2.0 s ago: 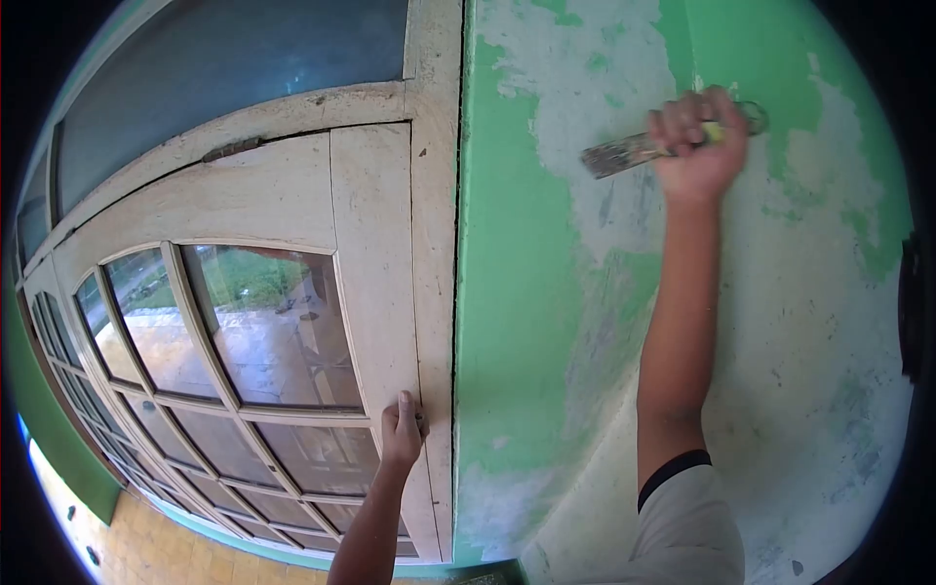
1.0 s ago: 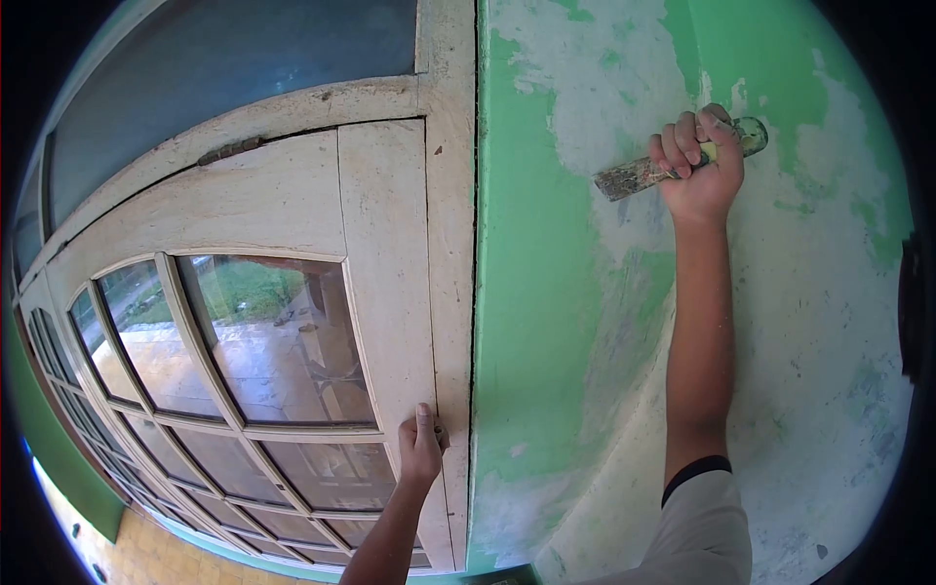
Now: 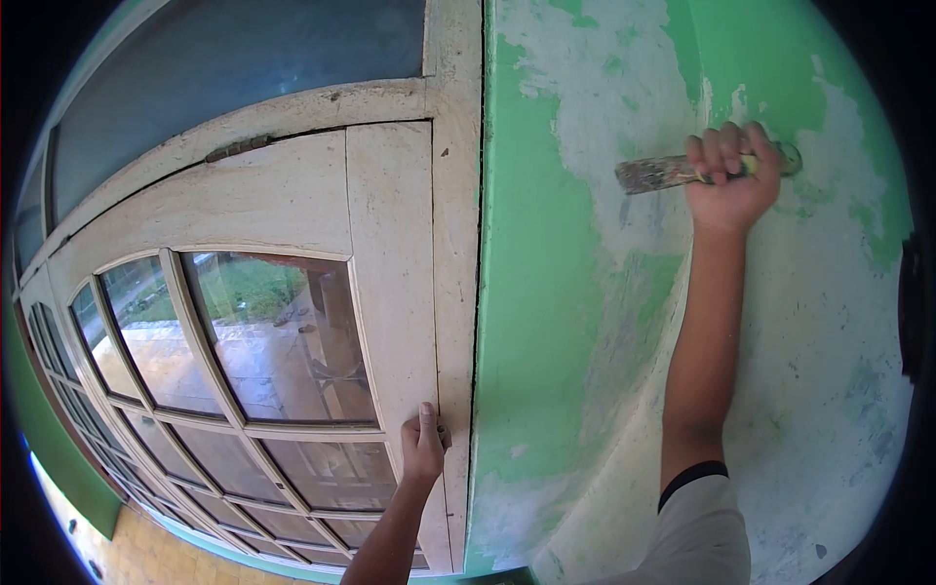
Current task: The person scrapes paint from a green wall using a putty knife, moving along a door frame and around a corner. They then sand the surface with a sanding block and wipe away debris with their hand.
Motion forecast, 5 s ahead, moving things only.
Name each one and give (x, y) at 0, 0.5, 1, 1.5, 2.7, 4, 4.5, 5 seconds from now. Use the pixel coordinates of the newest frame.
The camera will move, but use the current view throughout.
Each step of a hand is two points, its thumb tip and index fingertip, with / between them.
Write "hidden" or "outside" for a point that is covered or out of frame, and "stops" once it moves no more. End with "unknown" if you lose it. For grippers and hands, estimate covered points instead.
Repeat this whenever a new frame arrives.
putty knife with yellow and black handle: (706, 167) (658, 174) (670, 167) (708, 166) (715, 194) (650, 192) (698, 201) (684, 186)
right hand: (742, 131)/(739, 156) (701, 130)/(703, 155) (716, 126)/(714, 149) (737, 128)/(732, 146) (746, 162)/(739, 182) (708, 162)/(704, 185) (728, 166)/(721, 189) (714, 150)/(711, 170)

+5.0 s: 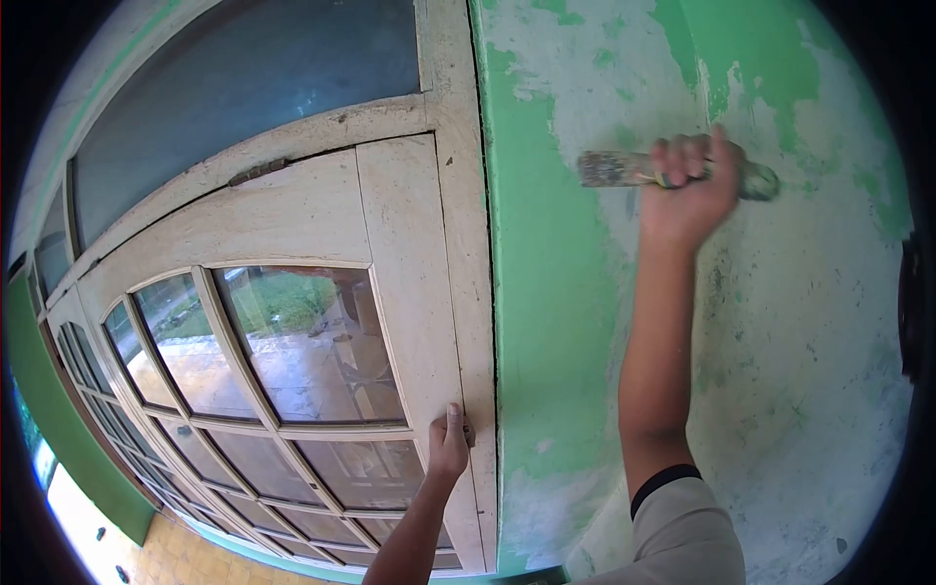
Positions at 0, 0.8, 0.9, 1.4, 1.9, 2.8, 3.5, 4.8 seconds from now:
putty knife with yellow and black handle: (677, 171) (650, 91) (652, 86) (607, 73) (647, 55) (560, 450) (590, 584) outside
left hand: (451, 403)/(465, 441) (449, 404)/(465, 441) (452, 403)/(467, 440) (452, 404)/(466, 441) (452, 403)/(466, 439) (457, 430)/(472, 461) (605, 581)/(615, 577) (488, 505)/(505, 529)
right hand: (702, 131)/(702, 151) (684, 46)/(688, 68) (683, 40)/(689, 58) (656, 19)/(658, 41) (642, 4)/(648, 22) (539, 463)/(547, 444) outside/(621, 584) outside

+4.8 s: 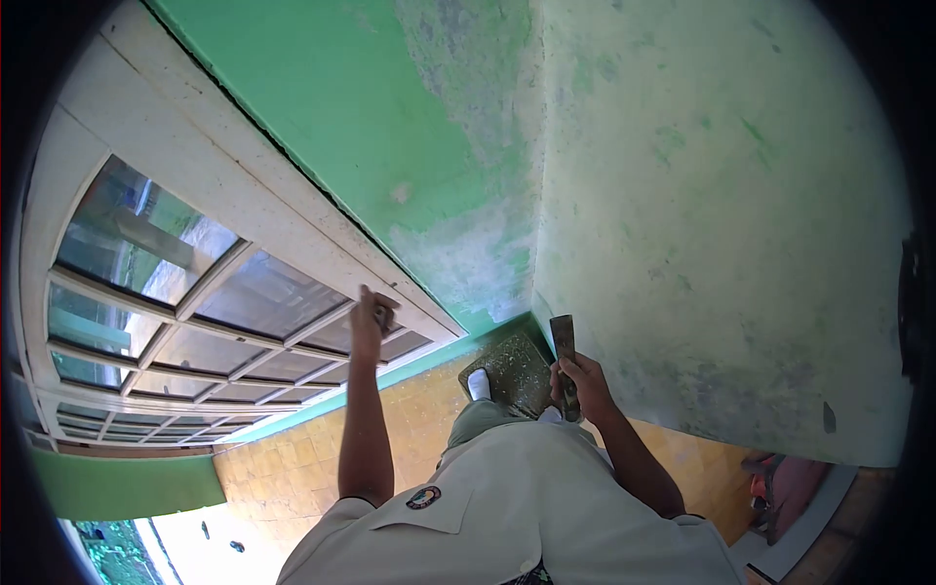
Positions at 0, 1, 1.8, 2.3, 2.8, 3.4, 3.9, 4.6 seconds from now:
putty knife with yellow and black handle: (566, 367) (443, 256) (442, 255) (442, 271) (444, 282) (441, 254) (450, 278) (448, 248)
left hand: (363, 286)/(397, 306) (327, 239)/(345, 256) (331, 245)/(348, 261) (332, 245)/(346, 260) (331, 245)/(347, 258) (329, 242)/(347, 258) (330, 244)/(346, 258) (327, 249)/(344, 266)
right hand: (563, 360)/(557, 365) (436, 250)/(439, 269) (433, 249)/(435, 270) (435, 262)/(437, 284) (436, 264)/(440, 286) (434, 248)/(436, 272) (440, 264)/(443, 287) (439, 237)/(440, 264)

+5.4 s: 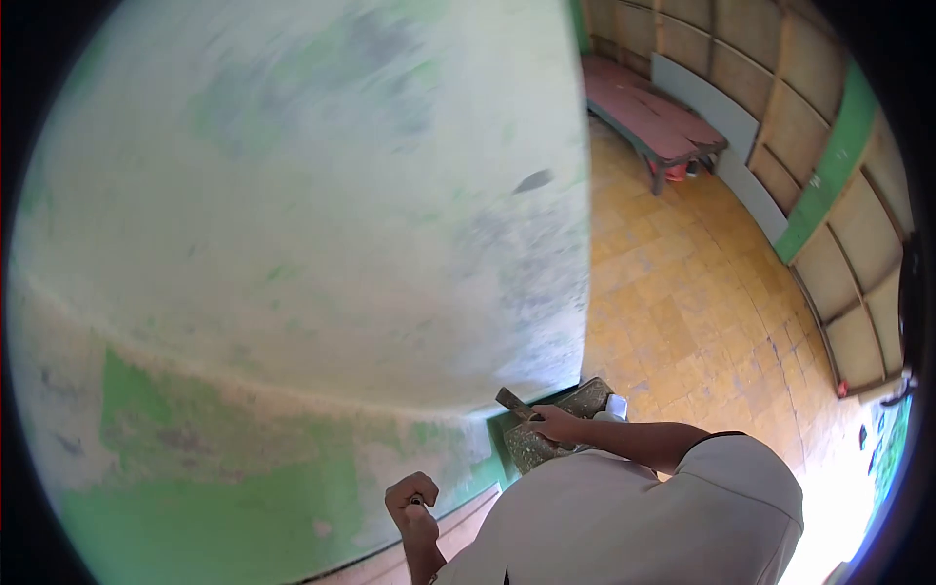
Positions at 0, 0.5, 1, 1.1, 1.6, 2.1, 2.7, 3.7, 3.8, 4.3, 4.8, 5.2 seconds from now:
putty knife with yellow and black handle: (531, 415) (627, 359) (639, 348) (639, 348) (631, 278) (604, 59) outside outside outside hidden hidden outside
left hand: (407, 510)/(430, 503) (543, 356)/(525, 385) (573, 279)/(562, 312) (570, 278)/(563, 311) (568, 260)/(569, 304) (559, 270)/(571, 298) (558, 266)/(572, 296) (561, 257)/(579, 290) (561, 252)/(579, 286) (560, 244)/(578, 286) (557, 247)/(577, 285) (564, 253)/(582, 282)
right hand: (525, 427)/(532, 428) (621, 366)/(624, 371) (638, 358)/(637, 359) (638, 357)/(636, 359) (645, 296)/(627, 277) (624, 77)/(608, 55) outside outside outside unknown

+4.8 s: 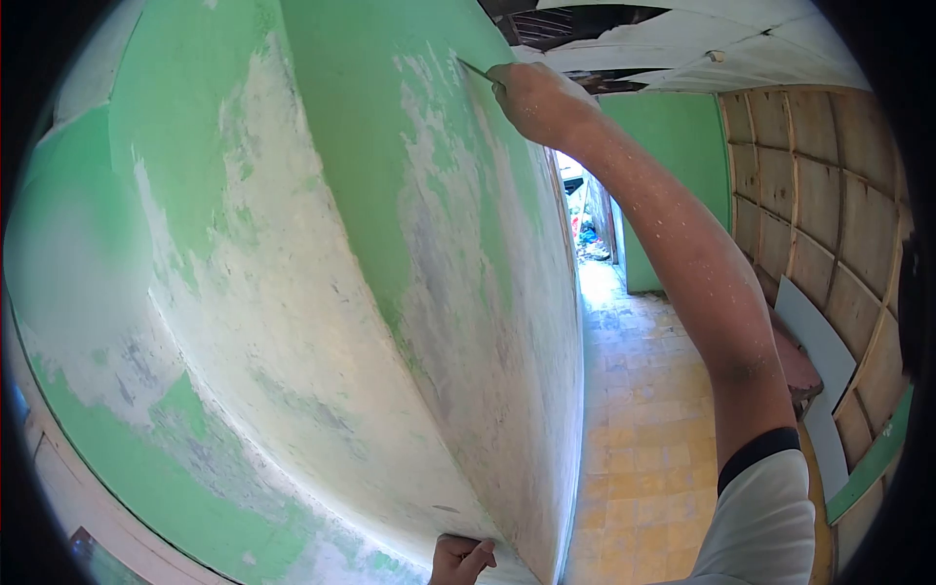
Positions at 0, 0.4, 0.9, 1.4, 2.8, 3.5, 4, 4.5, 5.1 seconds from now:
putty knife with yellow and black handle: (500, 85) (501, 88) (499, 76) (494, 76) (498, 74) (493, 73) (497, 69) (489, 62) (497, 65)
right hand: (505, 86)/(503, 80) (505, 89)/(502, 82) (504, 78)/(500, 70) (499, 77)/(498, 72) (503, 77)/(505, 75) (501, 78)/(504, 80) (506, 72)/(505, 72) stops

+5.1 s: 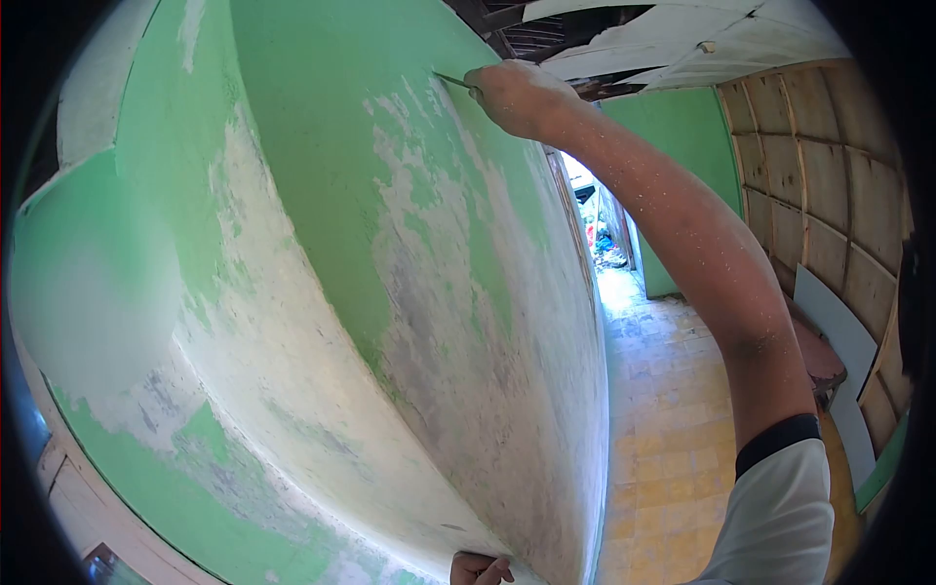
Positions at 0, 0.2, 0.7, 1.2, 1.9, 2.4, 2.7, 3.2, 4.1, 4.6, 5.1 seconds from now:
putty knife with yellow and black handle: (477, 89) (463, 73) (459, 63) (458, 64) (471, 75) (464, 80) (451, 58) (456, 58) (449, 43) stops
right hand: (482, 89)/(482, 89) (471, 78)/(473, 76) (466, 71)/(467, 68) (468, 69)/(467, 65) (478, 79)/(476, 71) (474, 86)/(468, 74) (460, 64)/(456, 57) (457, 62)/(458, 57) (460, 47)/(456, 46) (447, 43)/(445, 36) (456, 42)/(446, 36)

